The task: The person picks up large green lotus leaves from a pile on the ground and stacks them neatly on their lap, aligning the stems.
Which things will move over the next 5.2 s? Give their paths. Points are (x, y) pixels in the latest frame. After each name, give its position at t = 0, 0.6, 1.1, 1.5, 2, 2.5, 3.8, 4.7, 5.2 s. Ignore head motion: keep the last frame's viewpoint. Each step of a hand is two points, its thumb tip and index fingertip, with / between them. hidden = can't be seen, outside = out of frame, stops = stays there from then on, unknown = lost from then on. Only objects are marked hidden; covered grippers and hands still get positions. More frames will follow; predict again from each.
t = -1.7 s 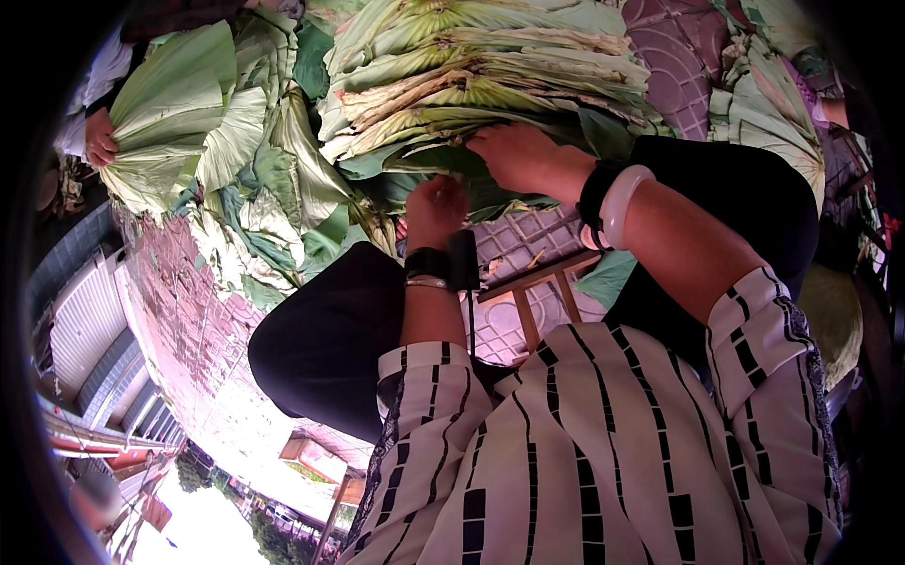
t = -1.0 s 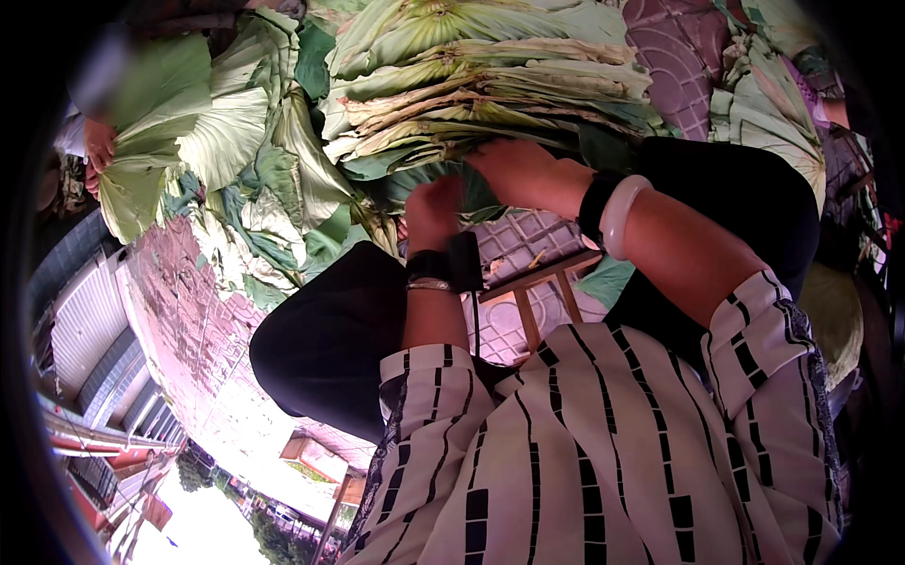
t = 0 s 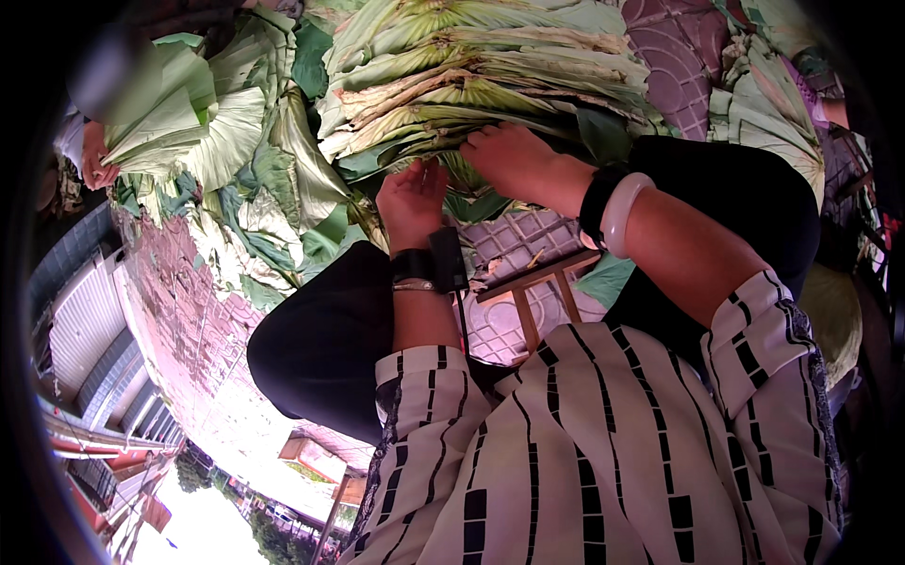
stack of folded lotus leaves: (472, 75) (470, 79) (469, 80) (468, 87) (469, 86) (472, 92) stops
left hand: (402, 169)/(415, 163) (443, 179)/(453, 177) (442, 180)/(445, 179) (419, 167)/(433, 155) (461, 200)/(463, 200) (453, 176)/(450, 168) (432, 180)/(434, 179) (459, 206)/(458, 212) (423, 170)/(432, 165)
right hand: (485, 171)/(475, 160) (498, 174)/(465, 153) (487, 177)/(460, 157) (496, 183)/(475, 171) (497, 178)/(465, 160) (497, 183)/(484, 175) (491, 187)/(485, 183) (496, 186)/(476, 173) (501, 194)/(490, 189)

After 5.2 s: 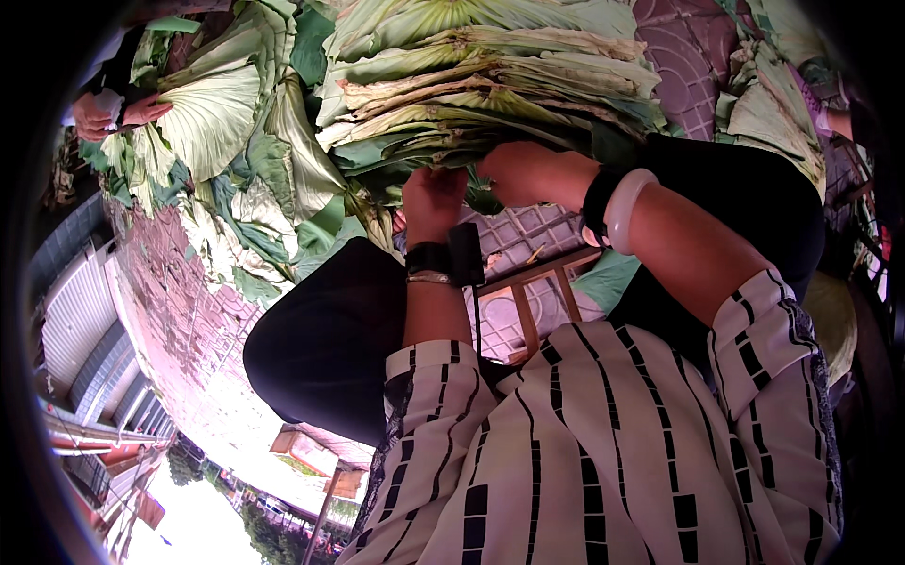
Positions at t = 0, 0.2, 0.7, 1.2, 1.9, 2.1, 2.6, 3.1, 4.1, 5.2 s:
stack of folded lotus leaves: (478, 88) (482, 78) (481, 73) (479, 76) (477, 70) (480, 72) (480, 65) (482, 71) stops
left hand: (426, 162)/(436, 157) (425, 158)/(438, 151) (477, 194)/(475, 193) (475, 188)/(467, 175) (449, 154)/(455, 148) (446, 152)/(457, 146) (461, 163)/(473, 161) (472, 147)/(471, 130) (473, 174)/(474, 166) (463, 190)/(483, 190)
right hand: (507, 188)/(495, 183) (507, 189)/(486, 175) (503, 175)/(466, 152) (498, 177)/(471, 158) (496, 174)/(486, 167) (506, 173)/(491, 165) (514, 166)/(481, 150) (517, 173)/(499, 166) (520, 161)/(501, 152) (519, 170)/(486, 145)

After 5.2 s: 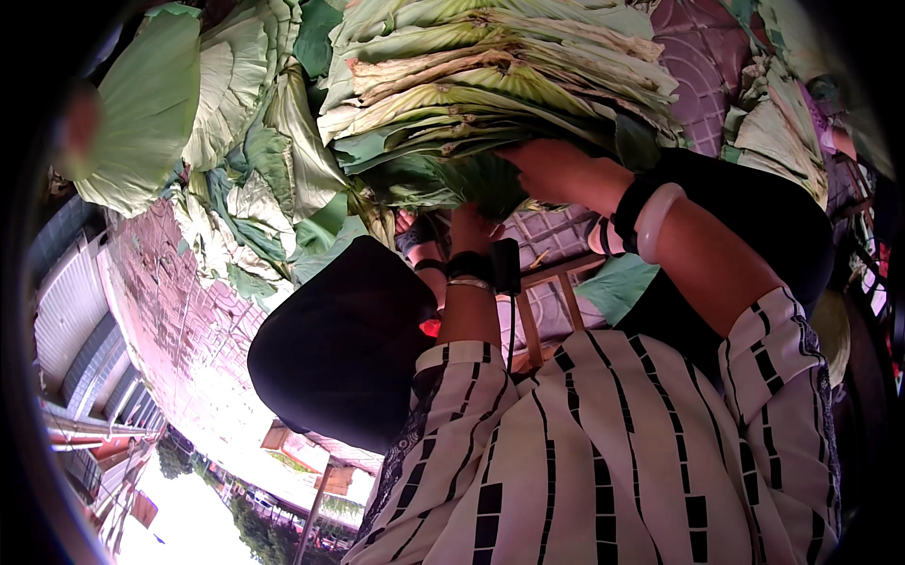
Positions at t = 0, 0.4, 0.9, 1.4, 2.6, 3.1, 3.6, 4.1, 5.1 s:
stack of folded lotus leaves: (489, 76) (487, 72) (490, 69) (486, 62) (484, 68) (484, 62) (482, 61) (485, 82) (475, 60)
left hand: (466, 192)/(486, 193) (404, 165)/(452, 153) (390, 158)/(446, 154) (408, 159)/(452, 153) (414, 143)/(461, 134) (404, 141)/(464, 130) (459, 172)/(491, 178) (447, 148)/(474, 136) (459, 196)/(466, 193)
right hand: (527, 176)/(494, 148) (516, 169)/(510, 155) (503, 196)/(492, 182) (512, 169)/(479, 150) (501, 203)/(495, 194) (524, 175)/(497, 158) (521, 169)/(490, 146) (536, 198)/(533, 199) (533, 167)/(511, 139)

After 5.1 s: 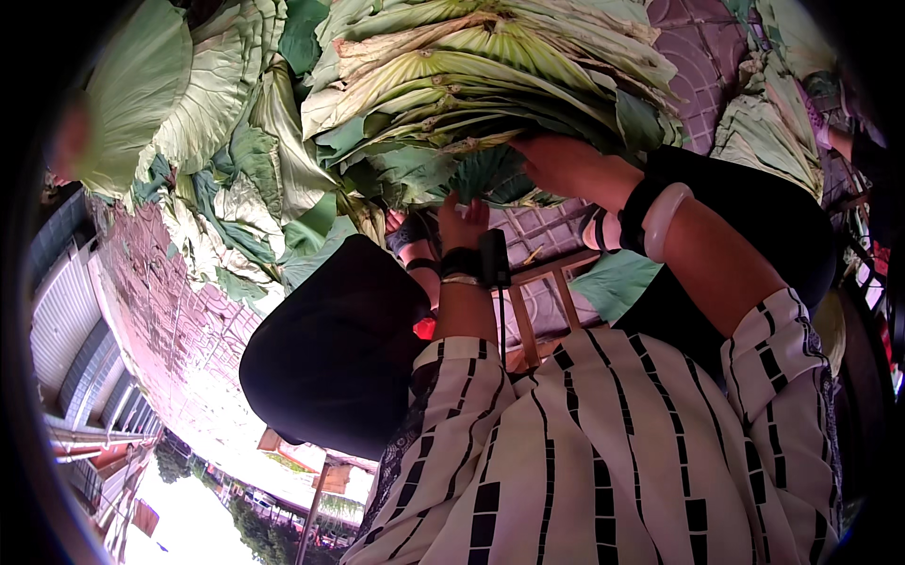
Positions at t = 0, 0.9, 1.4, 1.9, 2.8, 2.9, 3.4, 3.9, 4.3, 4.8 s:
stack of folded lotus leaves: (481, 56) (486, 55) (496, 55) (501, 56) (492, 58) (485, 59) (497, 66) (473, 57) (488, 58) (501, 64)
left hand: (461, 192)/(467, 190) (426, 158)/(441, 149) (500, 196)/(489, 201) (461, 175)/(463, 175) (482, 178)/(486, 180) (480, 178)/(482, 180) (455, 153)/(463, 137) (482, 178)/(488, 169) (514, 206)/(504, 195) (472, 157)/(476, 156)
right hand: (537, 165)/(515, 136) (522, 178)/(477, 146) (524, 174)/(483, 143) (513, 172)/(475, 148) (524, 172)/(487, 145) (522, 173)/(484, 148) (530, 182)/(520, 179) (533, 178)/(500, 145) (527, 177)/(496, 141) (531, 178)/(506, 154)

